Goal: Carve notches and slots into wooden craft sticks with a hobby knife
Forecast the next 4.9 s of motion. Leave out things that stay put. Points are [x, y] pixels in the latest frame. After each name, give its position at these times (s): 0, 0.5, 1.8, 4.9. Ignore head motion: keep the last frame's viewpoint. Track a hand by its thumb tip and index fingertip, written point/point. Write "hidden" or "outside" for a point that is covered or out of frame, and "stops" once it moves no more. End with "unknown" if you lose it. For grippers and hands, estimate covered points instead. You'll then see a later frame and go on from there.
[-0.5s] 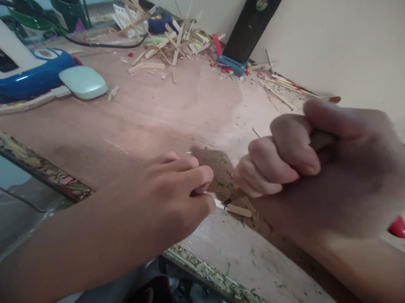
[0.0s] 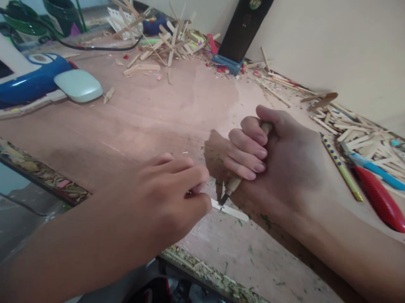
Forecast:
notched wooden craft stick: [221, 208] [217, 215] [207, 205] [209, 207]
left hand: [182, 193]/[195, 212] [192, 194]/[208, 200] [223, 222]/[216, 186] [207, 198]/[212, 198]

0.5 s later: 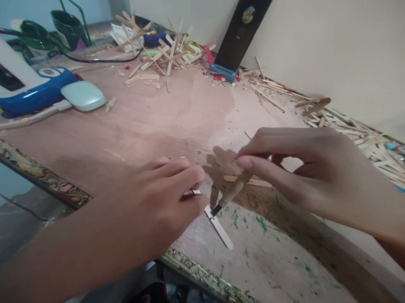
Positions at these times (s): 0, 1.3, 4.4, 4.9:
notched wooden craft stick: [213, 218] [204, 208] [205, 210] [206, 210]
left hand: [189, 198]/[205, 203] [218, 224]/[213, 190] [203, 201]/[208, 201] [187, 199]/[204, 211]

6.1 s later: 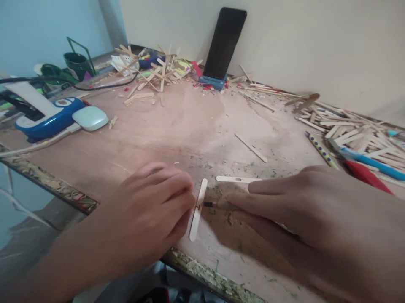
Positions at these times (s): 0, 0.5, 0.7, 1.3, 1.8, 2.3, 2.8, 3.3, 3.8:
notched wooden craft stick: [199, 208] [202, 199] [204, 199] [202, 201] stops
left hand: [190, 201]/[190, 215] [186, 206]/[188, 214] [183, 201]/[189, 208] [175, 192]/[188, 206] [176, 195]/[181, 219] [175, 196]/[182, 218] [180, 198]/[190, 214] [175, 197]/[180, 218] [176, 197]/[184, 218]
right hand: [234, 210]/[235, 227] [249, 211]/[232, 221] [250, 210]/[244, 217] [244, 198]/[221, 199] [240, 206]/[219, 199] stops

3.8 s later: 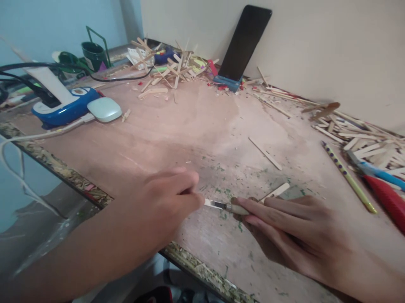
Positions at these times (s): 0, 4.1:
wooden-handled hobby knife: [239, 210] [265, 207]
notched wooden craft stick: [212, 204] [205, 222]
left hand: [186, 196]/[193, 219] [176, 198]/[204, 215]
right hand: [252, 216]/[235, 204] [276, 213]/[257, 201]

